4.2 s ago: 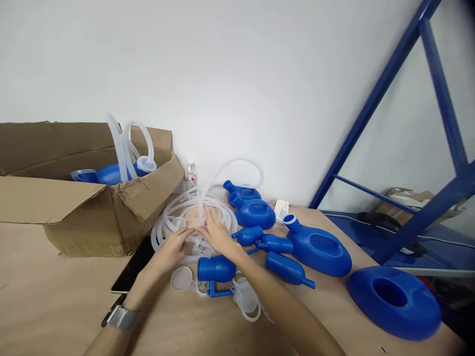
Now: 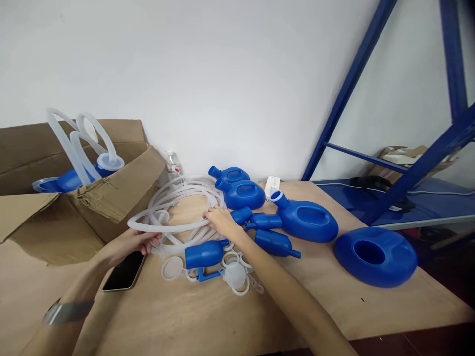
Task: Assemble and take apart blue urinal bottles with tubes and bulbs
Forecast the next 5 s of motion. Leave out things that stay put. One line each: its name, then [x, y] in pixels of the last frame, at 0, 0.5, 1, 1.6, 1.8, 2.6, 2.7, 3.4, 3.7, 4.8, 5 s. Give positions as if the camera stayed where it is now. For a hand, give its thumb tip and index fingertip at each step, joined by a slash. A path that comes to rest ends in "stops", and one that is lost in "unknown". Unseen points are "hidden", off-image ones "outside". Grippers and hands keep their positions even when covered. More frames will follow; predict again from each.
translucent white corrugated tube: [171, 220] [180, 223] [185, 222] stops
blue bulb funnel with handle: [204, 255] [204, 255] [204, 255] [204, 255] [204, 255] [180, 257] [177, 265] [185, 292] [176, 288] [240, 273] [250, 269]
white plastic ring: [240, 285] [240, 285] hidden hidden hidden [236, 279] [238, 279] [223, 286] [223, 286] [244, 303] [248, 307]
translucent lid with strap: [235, 275] [235, 275] [235, 276] [236, 280] [235, 281] [235, 261] [241, 257] [238, 262] [235, 270] hidden hidden
left hand: [160, 234]/[158, 236] [141, 226]/[147, 222] [150, 223]/[151, 220] [151, 212]/[149, 214] [164, 225]/[165, 220] [179, 264]/[170, 247] [175, 270]/[165, 255] [182, 301]/[173, 284] [174, 292]/[158, 278] [238, 282]/[239, 274] [252, 304]/[260, 292]
right hand: [210, 222]/[205, 219] [213, 242]/[207, 223] [245, 290]/[235, 273] [250, 290]/[244, 262] [239, 297]/[234, 270] [236, 272]/[233, 250] [242, 268]/[240, 246] [235, 277]/[233, 254] [246, 285]/[240, 261] [243, 299]/[241, 265] [254, 303]/[257, 267]

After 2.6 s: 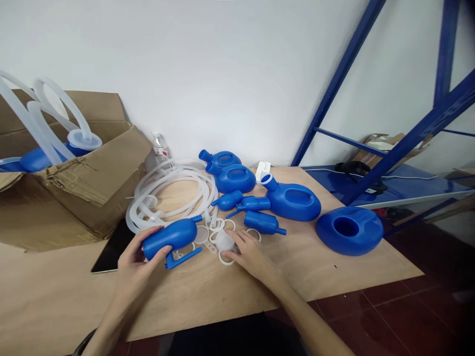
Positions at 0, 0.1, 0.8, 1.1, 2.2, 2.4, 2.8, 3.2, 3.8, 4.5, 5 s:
blue bulb funnel with handle: [171, 238] [167, 246] [176, 270] [167, 267] [230, 250] [239, 247] [287, 257] [257, 258] [245, 282] [246, 260] [254, 257]
white plastic ring: [226, 256] [228, 255] [213, 263] [213, 263] [233, 276] [237, 278] [240, 279] [227, 274] [226, 267] [224, 258] [235, 258]
translucent lid with strap: [225, 240] [231, 236] [228, 241] [225, 248] hidden hidden [235, 242] stops
left hand: [169, 244]/[159, 230] [165, 250]/[155, 237] [174, 278]/[164, 264] [166, 270]/[148, 259] [227, 258]/[229, 251] [240, 276]/[247, 265] [247, 289]/[252, 274] [230, 280]/[232, 267] [226, 259]/[238, 253] [234, 234]/[247, 226] [257, 252]/[265, 238]
right hand: [227, 250]/[224, 231] [232, 246]/[230, 227] [226, 255]/[224, 234] [235, 260]/[230, 240] [232, 273]/[231, 243] [243, 275]/[245, 244] [280, 269]/[289, 242] [268, 265]/[262, 238] [251, 286]/[242, 258] [241, 271]/[239, 243] [257, 263]/[241, 238]

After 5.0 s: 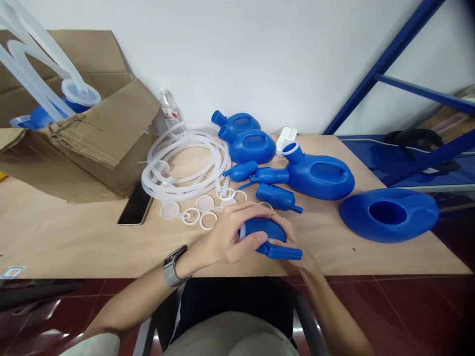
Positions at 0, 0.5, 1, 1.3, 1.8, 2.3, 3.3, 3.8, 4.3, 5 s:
blue bulb funnel with handle: [263, 232] [251, 230] [251, 213] [252, 212] [208, 210] [142, 225] [135, 222] [139, 217] [142, 215] [138, 216]
large blue urinal bottle: [389, 216] [389, 216] [389, 216] [389, 216] [389, 216] [389, 216] [389, 216] [389, 216] [388, 216] [298, 254]
white plastic ring: [242, 231] [227, 226] [230, 206] [232, 204] [183, 208] [114, 233] [109, 235] hidden hidden [113, 225]
blue bulb funnel with handle: [277, 197] [277, 197] [277, 197] [277, 197] [277, 197] [277, 197] [277, 197] [277, 197] [277, 197] [258, 199]
left hand: [268, 230]/[279, 216] [244, 182]/[255, 201] [239, 183]/[248, 191] [222, 191]/[243, 182] [200, 209]/[196, 198] [135, 223]/[127, 219] [130, 221]/[122, 222] [128, 216]/[121, 211] [137, 217]/[128, 206] [216, 229]/[217, 216]
right hand: [265, 238]/[251, 211] [247, 241]/[245, 210] [247, 226]/[250, 198] [246, 223]/[250, 203] [286, 200]/[296, 174] [294, 162]/[309, 144] unknown

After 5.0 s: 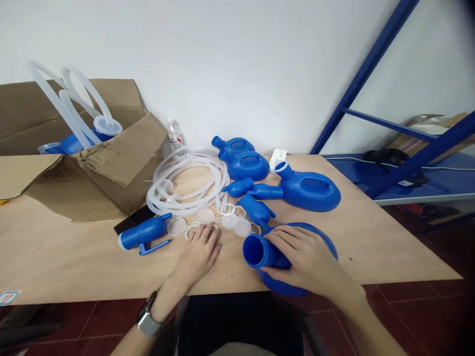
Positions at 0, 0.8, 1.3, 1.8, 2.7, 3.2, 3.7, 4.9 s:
large blue urinal bottle: [295, 259] [298, 294] [247, 264] [258, 250] [258, 248] [257, 248] [251, 254] [246, 253]
white plastic ring: [211, 233] [208, 265] [176, 263] [200, 245] [211, 241] [209, 244] [205, 251] hidden
left hand: [218, 243]/[219, 231] [205, 267]/[209, 250] [165, 275]/[171, 250] [200, 250]/[200, 227] [222, 235]/[222, 236] [220, 237]/[222, 238] [214, 244]/[217, 245] [219, 226]/[228, 234]
right hand: [265, 256]/[266, 240] [250, 297]/[246, 265] [203, 269]/[209, 236] [215, 259]/[222, 221] [226, 251]/[224, 209] unknown

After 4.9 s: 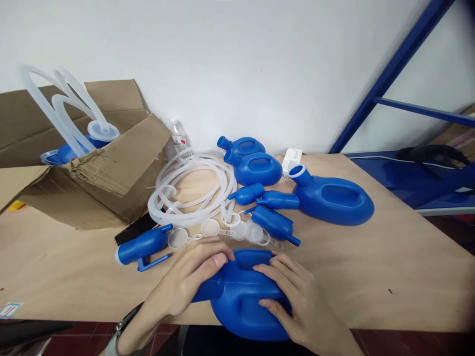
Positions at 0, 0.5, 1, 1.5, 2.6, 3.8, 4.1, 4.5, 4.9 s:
blue bulb funnel with handle: [143, 245] [143, 245] [143, 245] [143, 245] hidden [254, 225] [253, 220] [271, 211] [253, 221]
large blue urinal bottle: [254, 294] [262, 294] [259, 278] [268, 282] [380, 257] stops
white plastic ring: [119, 256] [119, 256] [119, 256] [119, 256] hidden [233, 218] [237, 211] [257, 197] [238, 212]
white plastic ring: hidden [203, 293] [207, 254] [214, 259] [326, 206] [330, 207] stops
left hand: [221, 254]/[232, 260] [221, 249]/[236, 264] [194, 252]/[204, 237] [192, 272]/[189, 234] unknown
right hand: [263, 295]/[257, 268] [272, 294]/[264, 266] [273, 273]/[265, 253] [283, 279]/[274, 255] [403, 244]/[404, 230] [251, 241]/[256, 211] [257, 230]/[261, 207] [277, 216]/[272, 198] [262, 226]/[259, 206]

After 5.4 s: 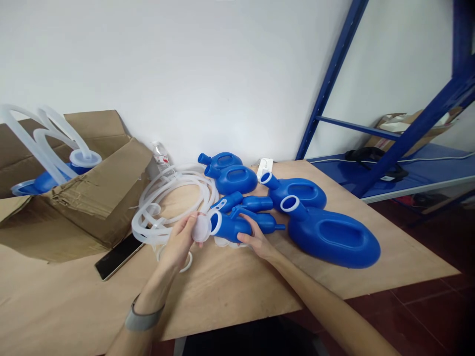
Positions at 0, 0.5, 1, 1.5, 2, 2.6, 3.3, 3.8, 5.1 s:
blue bulb funnel with handle: [232, 227] [224, 242] [232, 245] [234, 245] [232, 246] [226, 241] [232, 249] [232, 250] [237, 254]
white plastic ring: [215, 222] [206, 239] [213, 243] [212, 243] [211, 243] [212, 238] hidden hidden hidden
translucent lid with strap: [201, 228] [202, 239] [214, 241] [219, 240] [212, 241] [215, 237] [225, 239] [221, 235] [227, 241]
left hand: [200, 211]/[204, 218] [210, 219]/[214, 228] [215, 216]/[223, 223] [222, 222]/[232, 227] [225, 208]/[233, 224] [217, 200]/[223, 226] [245, 232]/[239, 235] [237, 231]/[231, 230] [237, 239]/[236, 246]
right hand: [236, 234]/[233, 214] [225, 247]/[224, 226] [227, 256]/[231, 230] [231, 255]/[231, 231] [231, 255]/[233, 230] [231, 251]/[235, 221] [239, 232]/[245, 235] [240, 236]/[244, 236] [244, 244]/[244, 240]

